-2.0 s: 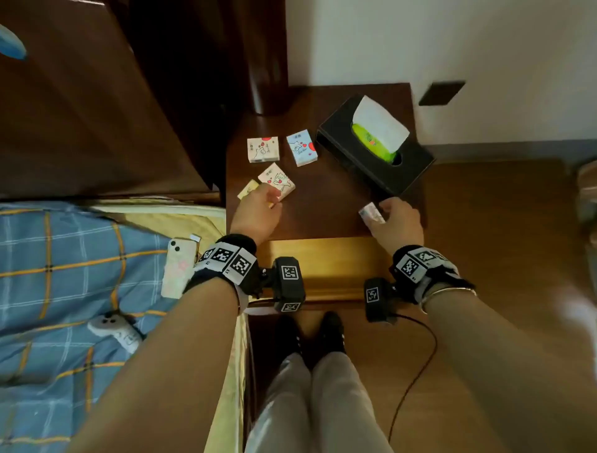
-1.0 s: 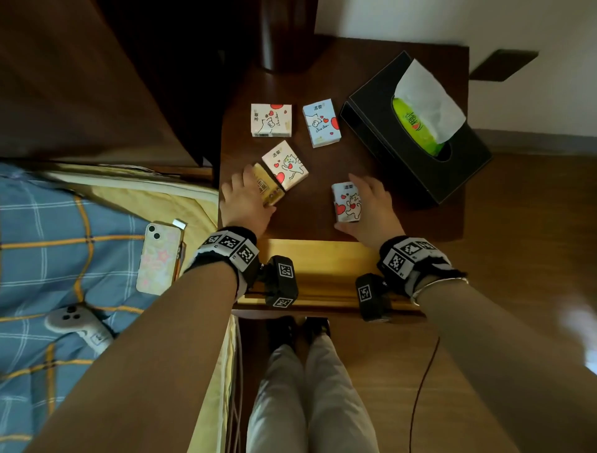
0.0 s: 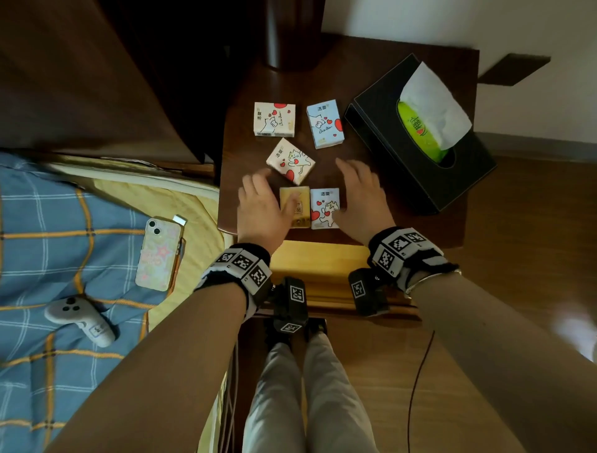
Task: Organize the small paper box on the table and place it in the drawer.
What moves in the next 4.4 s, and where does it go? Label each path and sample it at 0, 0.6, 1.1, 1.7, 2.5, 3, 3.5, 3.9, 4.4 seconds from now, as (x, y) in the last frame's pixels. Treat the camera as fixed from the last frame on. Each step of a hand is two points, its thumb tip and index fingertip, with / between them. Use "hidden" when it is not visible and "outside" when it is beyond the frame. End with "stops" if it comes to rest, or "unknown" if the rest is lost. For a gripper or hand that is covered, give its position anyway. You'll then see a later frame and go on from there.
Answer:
peach cat-print tissue packet: (290, 162) (290, 162) (289, 169) (300, 208) (296, 209) (296, 209) (296, 209) hidden hidden
light blue tissue packet: (326, 124) (326, 124) (328, 145) (325, 208) (328, 207) stops
cream cartoon tissue packet: (274, 120) (274, 120) (274, 120) (274, 120) (278, 117) (293, 142) (288, 154) (309, 208) (301, 205)
left hand: (297, 193)/(266, 177) (295, 178)/(273, 137) (291, 194)/(282, 143) (300, 235)/(292, 183) (285, 135)/(281, 104) (304, 164)/(282, 121) (287, 182)/(272, 124) (302, 235)/(303, 179) (296, 207)/(276, 206)
right hand: (337, 211)/(341, 160) (332, 162)/(323, 108) (325, 171)/(337, 121) (327, 232)/(326, 183) (356, 196)/(342, 134) (358, 202)/(345, 146) (360, 214)/(348, 157) (361, 227)/(355, 172) (325, 201)/(336, 198)

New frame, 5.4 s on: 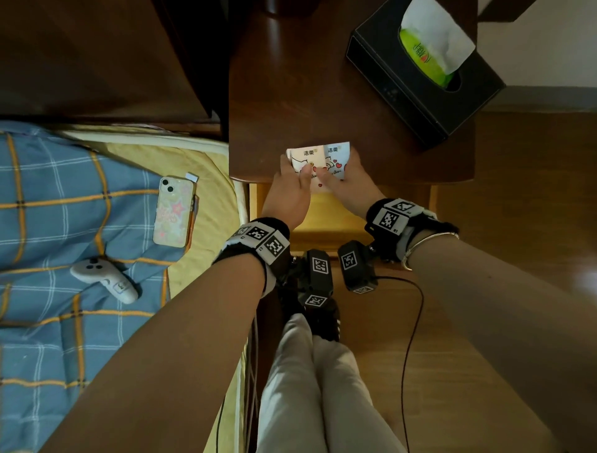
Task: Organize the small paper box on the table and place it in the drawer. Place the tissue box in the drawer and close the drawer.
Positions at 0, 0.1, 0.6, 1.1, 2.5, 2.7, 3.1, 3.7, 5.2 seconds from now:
light blue tissue packet: (338, 160) (338, 169) (322, 208) (317, 217) (294, 226) stops
cream cartoon tissue packet: (308, 163) (308, 174) (297, 212) (298, 219) (274, 224) (273, 225) hidden hidden hidden
black tissue box: (425, 64) (425, 64) (425, 64) (425, 64) (425, 64) (425, 64) (425, 64) (425, 64) (381, 132)
left hand: (307, 163)/(291, 155) (306, 174)/(289, 164) (298, 212)/(282, 204) (298, 220)/(282, 211) (285, 237)/(281, 214) (288, 238)/(283, 211) (298, 253)/(286, 217) (342, 166)/(353, 128) (361, 169)/(376, 130)
right hand: (313, 169)/(339, 153) (314, 181)/(337, 164) (304, 220)/(320, 206) (297, 222)/(309, 215) (292, 240)/(287, 237) (295, 243)/(291, 238) (321, 245)/(322, 229) (398, 163)/(389, 152) (411, 169)/(404, 134)

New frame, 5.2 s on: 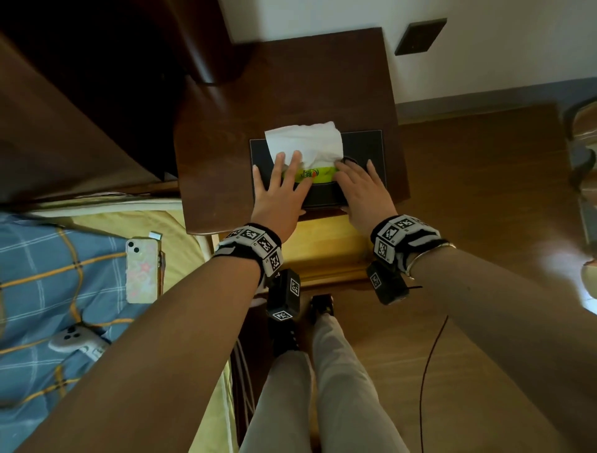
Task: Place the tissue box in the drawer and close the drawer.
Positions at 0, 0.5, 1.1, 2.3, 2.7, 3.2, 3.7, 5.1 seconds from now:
black tissue box: (317, 172) (318, 245) (324, 253) (315, 251) (315, 251) (315, 251) (315, 251) hidden
wooden nightstand drawer: (312, 250) (312, 250) (312, 250) (312, 250) (301, 250) (301, 247) (300, 234) (299, 235)
left hand: (302, 210)/(309, 174) (302, 282)/(307, 245) (310, 280)/(313, 249) (315, 283)/(299, 256) (271, 300)/(280, 273) (266, 294)/(274, 270) (261, 274)/(271, 247) (253, 253)/(264, 206)
right hand: (346, 203)/(334, 174) (349, 273)/(333, 241) (351, 275)/(337, 251) (327, 278)/(331, 255) (345, 289)/(331, 268) (349, 283)/(332, 262) (348, 259)/(331, 240) (354, 234)/(339, 196)

